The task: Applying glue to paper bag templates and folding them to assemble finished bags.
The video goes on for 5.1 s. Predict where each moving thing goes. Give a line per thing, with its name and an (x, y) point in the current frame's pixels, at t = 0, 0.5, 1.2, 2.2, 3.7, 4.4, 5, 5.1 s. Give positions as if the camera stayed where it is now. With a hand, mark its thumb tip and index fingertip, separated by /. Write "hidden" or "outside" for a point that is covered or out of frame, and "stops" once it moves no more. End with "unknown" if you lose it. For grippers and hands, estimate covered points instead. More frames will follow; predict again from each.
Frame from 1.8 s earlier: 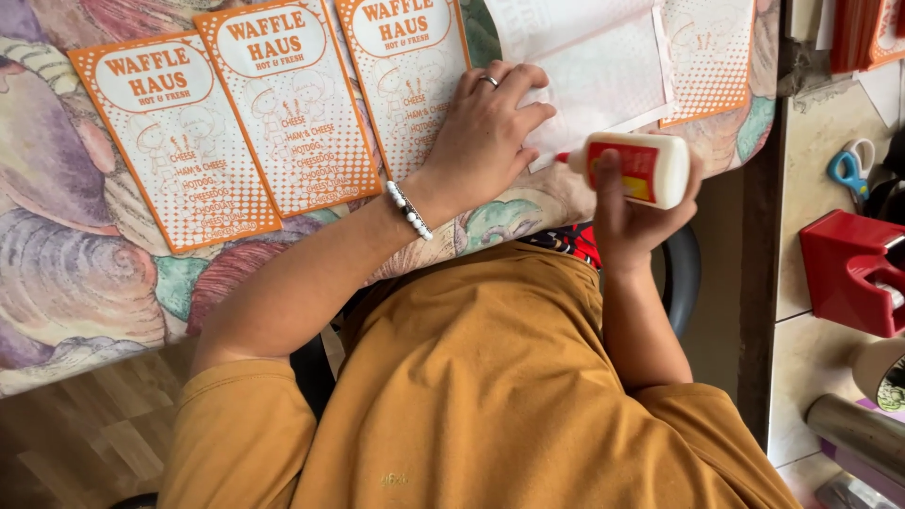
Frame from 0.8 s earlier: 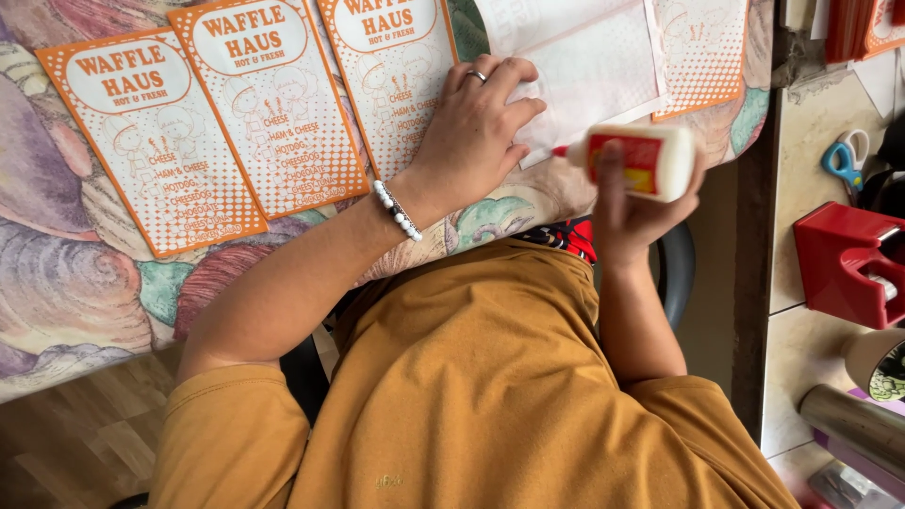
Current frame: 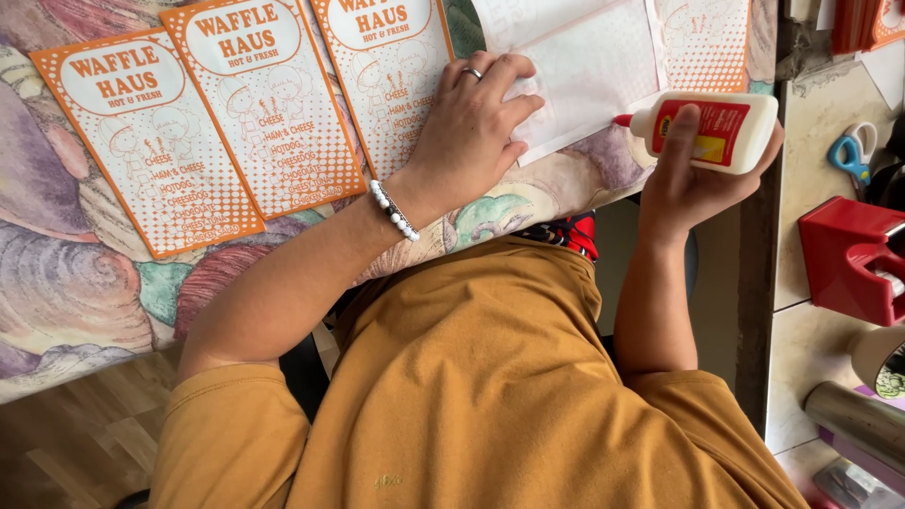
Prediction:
white glue bottle with red tip: (707, 131) (737, 122) (740, 126) (803, 119) (902, 116) (895, 131) stops
orange and white Waffle Haus paper bag: (568, 54) (568, 52) (570, 52) (568, 44) (639, 131) (636, 159) (651, 194) (647, 201)
left hand: (521, 148)/(538, 108) (521, 148)/(537, 108) (520, 147)/(540, 106) (518, 145)/(536, 107) (574, 97)/(641, 64) (617, 142)/(629, 37) (655, 175)/(653, 131) (639, 166)/(634, 149)
right hand: (697, 107)/(742, 116) (726, 98)/(775, 105) (721, 103)/(774, 111) (794, 92)/(826, 104) (881, 131)/outside (701, 168)/(755, 150) (690, 165)/(887, 115) (692, 178)/outside

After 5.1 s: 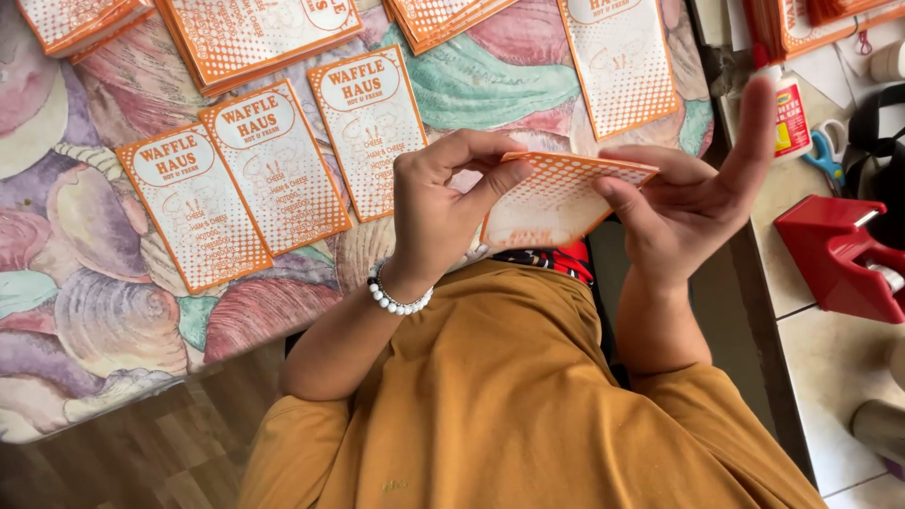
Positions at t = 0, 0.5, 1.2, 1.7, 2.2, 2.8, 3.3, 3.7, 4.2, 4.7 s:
orange and white Waffle Haus paper bag: (556, 197) (542, 198) (509, 172) (490, 177) (516, 144) (540, 156) (540, 163) (547, 175) (521, 192) (546, 183)
left hand: (528, 164)/(520, 152) (491, 164)/(492, 162) (503, 180)/(501, 173) (379, 166)/(402, 135) (432, 125)/(433, 119) (426, 141)/(426, 130) (430, 139)/(427, 130) (503, 198)/(511, 156) (524, 241)/(506, 163) (528, 237)/(509, 168)
right hand: (603, 176)/(769, 102) (615, 169)/(772, 93) (506, 182)/(515, 160) (534, 166)/(574, 61) (620, 149)/(705, 30) (663, 136)/(781, 48) (666, 135)/(783, 47) (574, 122)/(594, 85) (521, 189)/(511, 149) (642, 167)/(661, 126)

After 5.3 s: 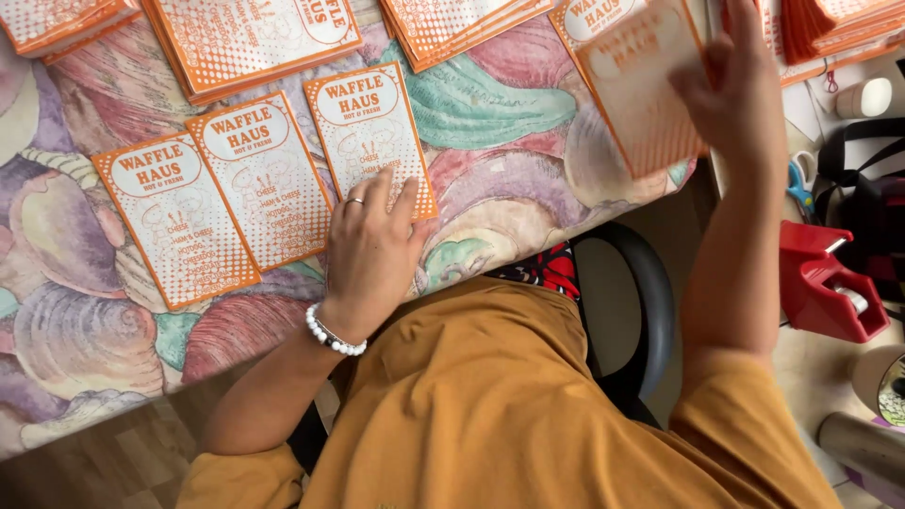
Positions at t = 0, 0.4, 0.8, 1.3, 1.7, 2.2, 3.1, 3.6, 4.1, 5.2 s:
white glue bottle with red tip: (755, 148) (755, 148) (755, 148) (755, 148) (755, 148) (755, 148) (748, 139) (767, 148) (804, 210) (504, 231)
orange and white Waffle Haus paper bag: (648, 88) (619, 83) stops
orange and white Waffle Haus paper bag: (371, 141) (369, 151) (382, 144) (486, 140) (435, 138) (446, 129) (471, 141) (471, 149) (458, 148) (456, 156)
left hand: (430, 222)/(411, 180) (418, 214)/(420, 205) (446, 214)/(443, 203) (446, 222)/(443, 202) (419, 277)/(434, 240) (439, 251)/(457, 199) (479, 220)/(509, 182) (451, 237)/(481, 206) (458, 225)/(479, 178) (455, 222)/(467, 157)
right hand: (689, 77)/outside (666, 38)/outside (524, 195)/(533, 154) (474, 213)/(502, 155) (446, 230)/(437, 216) (482, 250)/(462, 212) (736, 204)/(766, 145) (767, 167)/(795, 142) (784, 177)/(771, 172) (506, 224)/(563, 234)

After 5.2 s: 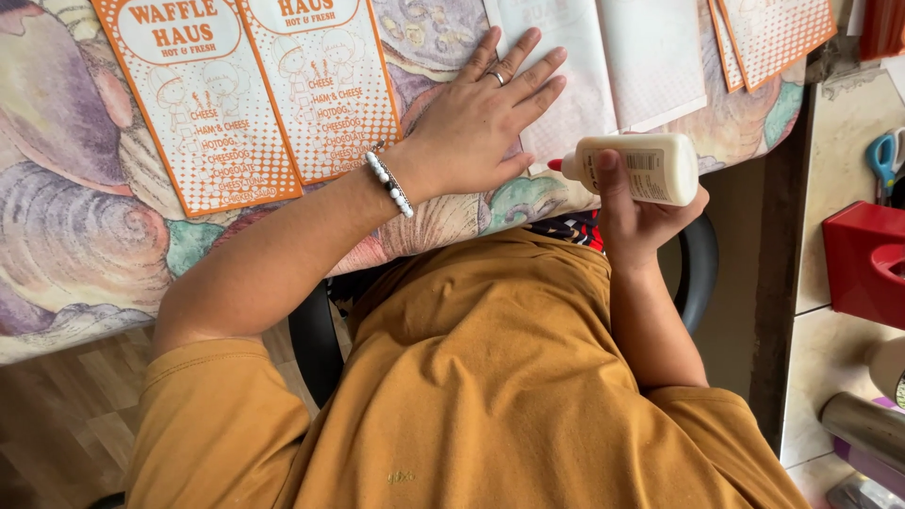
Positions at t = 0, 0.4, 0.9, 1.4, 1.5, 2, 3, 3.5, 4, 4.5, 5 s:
white glue bottle with red tip: (635, 168) (629, 168) (608, 175) (646, 168) (681, 153) (695, 157) (716, 158) (717, 155) (804, 166) (873, 162) (827, 128)
orange and white Waffle Haus paper bag: (605, 64) (604, 65) (605, 68) (607, 70) (608, 70) (610, 71) (611, 73) (609, 70) (589, 82) (563, 108) (555, 46)
left hand: (531, 158)/(563, 81) (531, 160)/(562, 81) (533, 161)/(563, 80) (533, 160)/(562, 81) (530, 158)/(564, 81) (535, 159)/(564, 80) (535, 157)/(566, 82) (539, 160)/(565, 85) (538, 164)/(554, 95) (540, 187)/(573, 157) (558, 111)/(594, 66)
right hand: (601, 166)/(669, 184) (599, 158)/(645, 180) (586, 163)/(612, 179) (625, 153)/(663, 186) (659, 139)/(678, 162) (673, 142)/(698, 168) (700, 140)/(707, 150) (704, 135)/(700, 151) (796, 151)/(828, 158) (886, 154)/(872, 151) (783, 127)/(815, 122)

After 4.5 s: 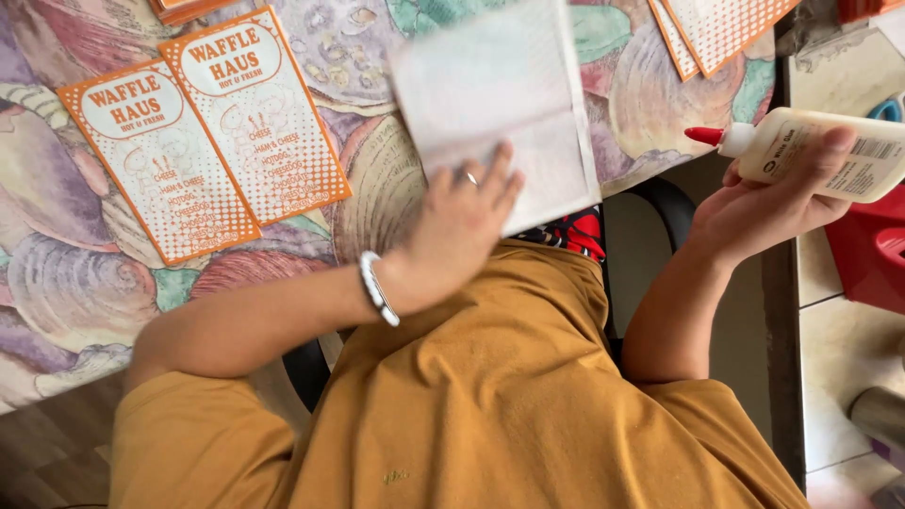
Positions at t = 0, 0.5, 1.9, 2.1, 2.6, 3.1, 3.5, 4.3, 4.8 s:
white glue bottle with red tip: (820, 154) (763, 121) (506, 189) (488, 205) (540, 177) (566, 154) (564, 174) (594, 147) (638, 120)
orange and white Waffle Haus paper bag: (498, 124) (474, 68) (487, 84) stops
left hand: (484, 205)/(517, 171) (490, 130)/(516, 82) (464, 184)/(480, 113) stops
right hand: (840, 142)/(840, 134) (727, 121)/(772, 108) (520, 182)/(585, 179) (509, 196)/(571, 202) (555, 160)/(621, 165) (580, 137)/(622, 142) (567, 160)/(642, 168) (603, 123)/(641, 130) (643, 96)/(671, 98)

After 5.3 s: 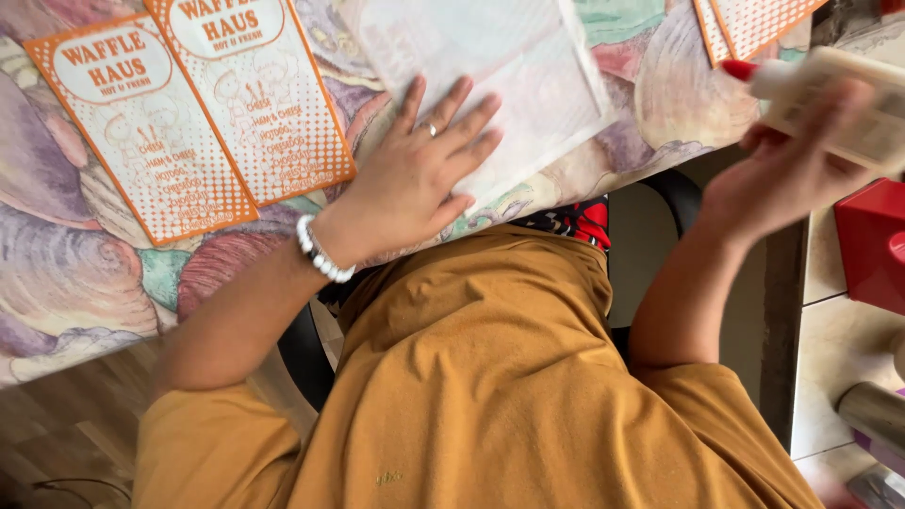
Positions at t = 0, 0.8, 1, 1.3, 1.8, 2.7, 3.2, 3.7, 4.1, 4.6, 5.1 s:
white glue bottle with red tip: (841, 109) (891, 108) stops
orange and white Waffle Haus paper bag: (484, 78) (484, 102) (499, 111) (560, 144) (567, 149) (588, 178) (581, 194) (556, 153) (583, 158) (580, 122) (576, 125)
left hand: (473, 200)/(500, 136) (417, 119)/(384, 20) (396, 108)/(381, 31) (481, 185)/(467, 142) (524, 174)/(524, 95) (554, 165)/(548, 142) (549, 163)/(546, 150) (464, 145)/(454, 118) (540, 138)/(534, 121) (459, 97)/(455, 84) (450, 95)/(462, 85)
right hand: (849, 102)/(857, 102) (891, 96)/outside unknown

